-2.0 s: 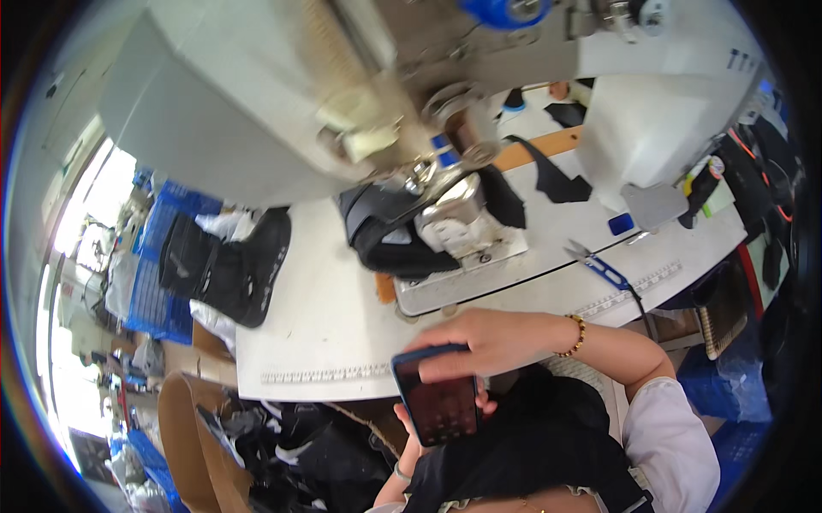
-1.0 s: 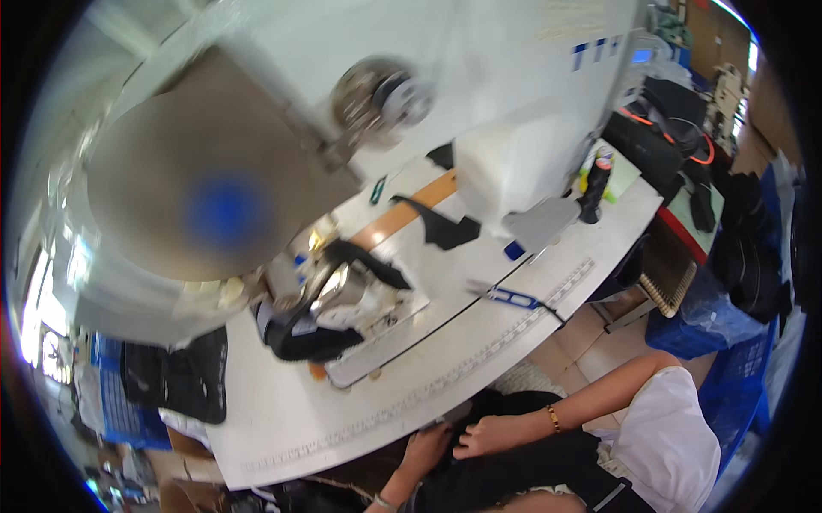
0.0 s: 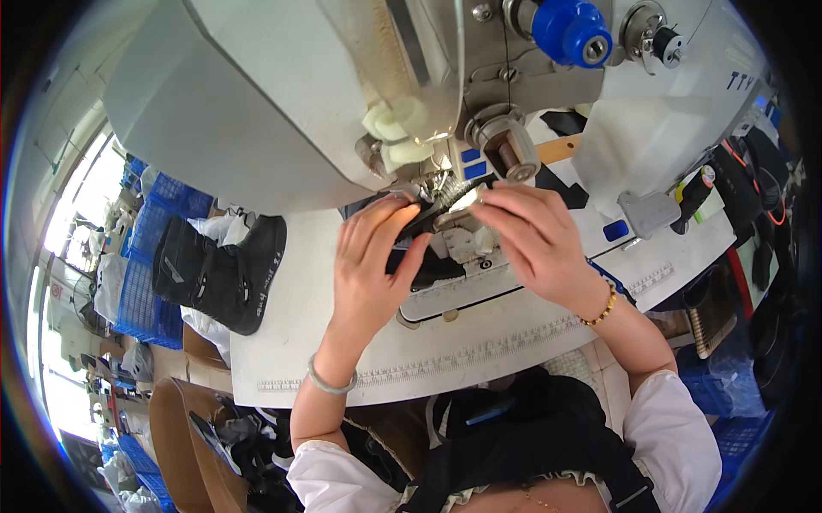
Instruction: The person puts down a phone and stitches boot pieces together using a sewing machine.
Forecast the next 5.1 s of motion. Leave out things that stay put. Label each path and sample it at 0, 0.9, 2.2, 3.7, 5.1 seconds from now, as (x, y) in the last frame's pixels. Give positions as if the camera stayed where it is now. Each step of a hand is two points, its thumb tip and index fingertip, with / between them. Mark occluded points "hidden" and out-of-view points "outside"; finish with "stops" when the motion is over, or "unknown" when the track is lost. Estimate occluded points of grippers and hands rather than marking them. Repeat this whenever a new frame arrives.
black boot upper: (414, 244) (436, 251) (420, 246) stops
left hand: (413, 238)/(412, 216) (425, 229)/(423, 212) (418, 227)/(428, 216) (422, 222)/(426, 214) (399, 220)/(408, 207)
right hand: (504, 228)/(489, 209) (489, 231)/(459, 224) (495, 205)/(473, 199) (496, 201)/(475, 196) (496, 195)/(475, 190)

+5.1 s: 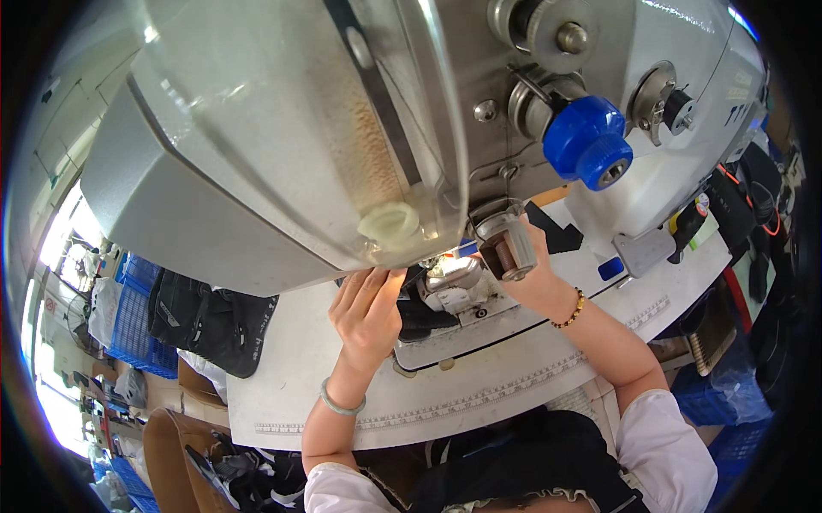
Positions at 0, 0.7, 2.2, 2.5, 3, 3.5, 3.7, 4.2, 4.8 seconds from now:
black boot upper: (411, 298) (407, 299) (340, 305) (337, 303) (333, 304) (351, 330) (353, 332) stops
blue thread snips: hidden (586, 300) (459, 279) (457, 278) (463, 280) (466, 275) (465, 276) (567, 294) (580, 309)
left hand: (390, 278)/(398, 267) (374, 293)/(388, 257) (398, 304)/(410, 276) (392, 306)/(412, 281) (394, 311)/(412, 282) (417, 324)/(421, 281) (419, 326)/(422, 283) (422, 329)/(427, 277) (381, 321)/(348, 270)
right hand: (487, 248)/(466, 246) (591, 312)/(595, 299) (478, 294)/(480, 267) (476, 294)/(468, 267) (485, 297)/(479, 266) (488, 287)/(480, 260) (488, 288)/(487, 271) (562, 305)/(568, 282) (424, 340)/(427, 335)

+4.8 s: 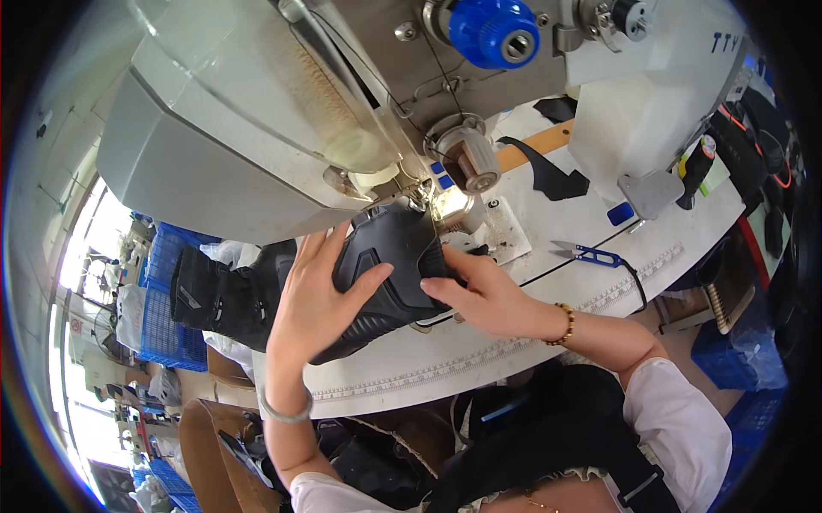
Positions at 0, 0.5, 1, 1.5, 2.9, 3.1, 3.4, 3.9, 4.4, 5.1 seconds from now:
black boot upper: (366, 285) (371, 304) (367, 293) (358, 295) (354, 292) stops
left hand: (385, 270)/(352, 225) (424, 262)/(387, 213) (421, 261)/(427, 236) (426, 275)/(431, 238) (416, 275)/(414, 242) (407, 275)/(416, 245) (413, 277)/(418, 246) (432, 279)/(412, 245) (423, 277)/(419, 249) (421, 278)/(427, 240)
right hand: (429, 287)/(434, 283) (440, 258)/(432, 262) (438, 258)/(426, 249) (438, 272)/(430, 254) (441, 272)/(436, 265) (445, 279)/(432, 258) (442, 278)/(430, 259) (446, 265)/(433, 254) (442, 277)/(443, 272) (442, 277)/(441, 269)

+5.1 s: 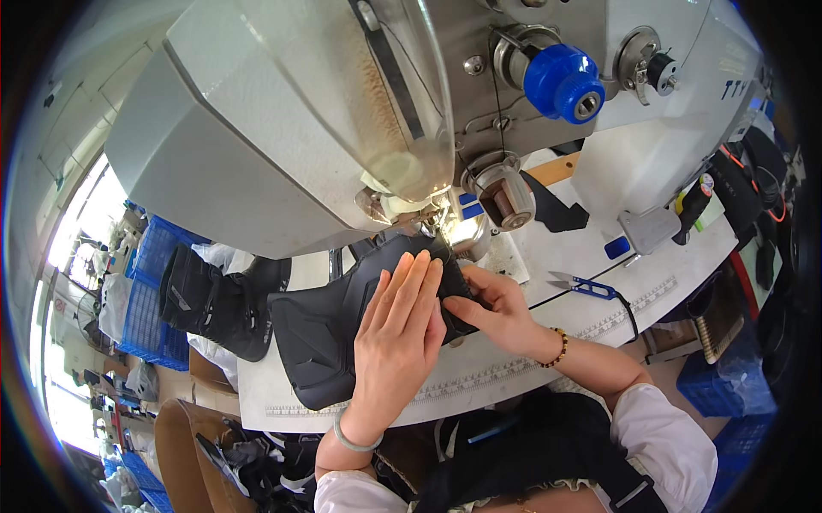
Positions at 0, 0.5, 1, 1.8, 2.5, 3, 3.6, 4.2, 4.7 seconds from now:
black boot upper: (353, 318) (351, 315) (350, 314) (366, 302) (380, 331) (389, 339) (420, 357) (435, 347) (428, 349)
left hand: (426, 303)/(436, 266) (426, 307)/(435, 269) (422, 296)/(429, 261) (405, 316)/(389, 269) (424, 265)/(401, 228) (431, 260)/(413, 222) (445, 262)/(422, 219) (496, 412)/(483, 303) (463, 399)/(468, 289)
right hand: (446, 304)/(445, 295) (450, 307)/(453, 299) (444, 300)/(435, 284) (446, 282)/(435, 274) (456, 269)/(445, 269) (463, 268)/(461, 281) (474, 251)/(471, 264) (483, 253)/(470, 258) (482, 251)/(476, 262)

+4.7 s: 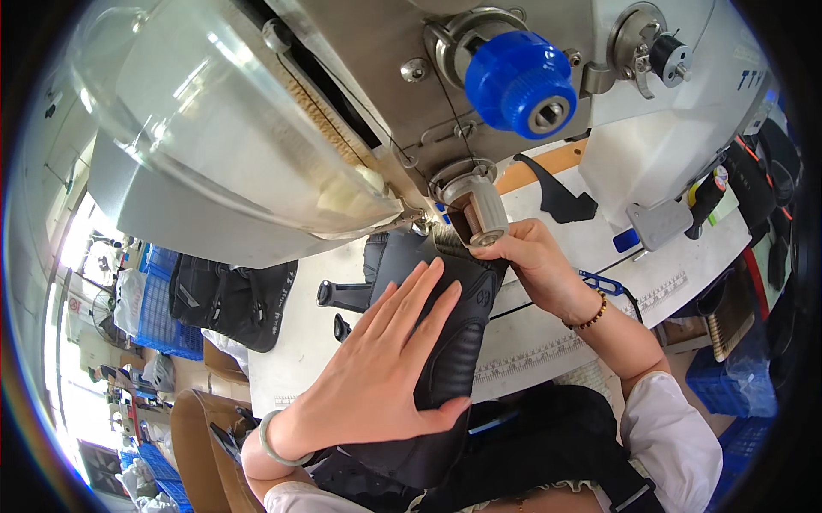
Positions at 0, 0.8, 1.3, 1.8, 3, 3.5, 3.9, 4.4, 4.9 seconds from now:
black boot upper: (421, 349) (431, 345) (436, 343) (434, 343) (430, 343) (418, 338) (404, 331) stops
left hand: (455, 400)/(460, 290) (500, 390)/(465, 277) (496, 378)/(463, 271) (494, 373)/(460, 263) (519, 392)/(484, 279) (487, 386)/(480, 271) (475, 404)/(475, 289) (451, 431)/(462, 395) (438, 424)/(458, 387)
right hand: (479, 248)/(473, 258) (489, 241)/(516, 223) (486, 233)/(520, 217) (482, 228)/(523, 216) (483, 216)/(526, 206) (483, 219)/(523, 215) (480, 226)/(523, 228) (478, 237)/(524, 233) (477, 234)/(520, 237)

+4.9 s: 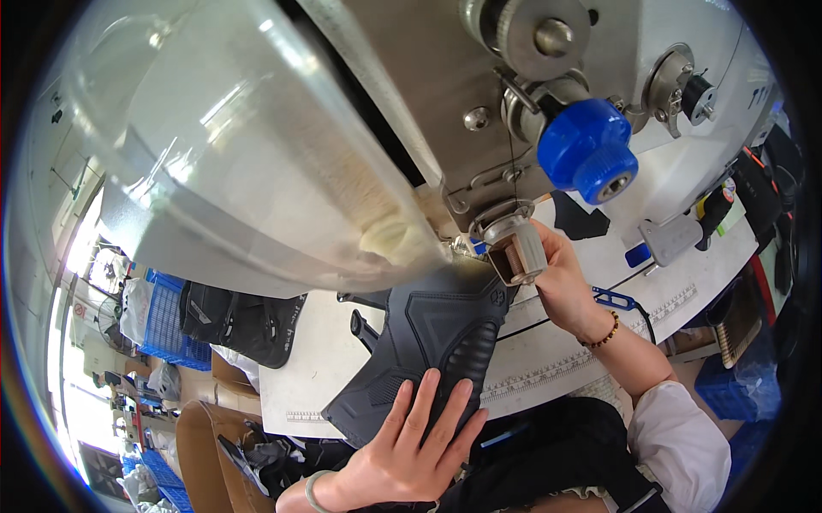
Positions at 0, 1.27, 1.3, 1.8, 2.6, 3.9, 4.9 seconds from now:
black boot upper: (421, 353) (400, 323) (401, 322) (389, 321) (393, 326) (386, 325) (384, 322)
left hand: (457, 443)/(478, 407) (378, 398)/(406, 386) (377, 397)/(405, 384) (289, 415)/(271, 382) (440, 334)/(450, 301) (456, 324)/(465, 293) (453, 322)/(452, 289)
right hand: (496, 257)/(538, 259) (486, 273)/(523, 286) (486, 274)/(522, 285) (489, 305)/(480, 302) (488, 298)/(477, 298) (494, 305)/(475, 283) (489, 303)/(471, 282)

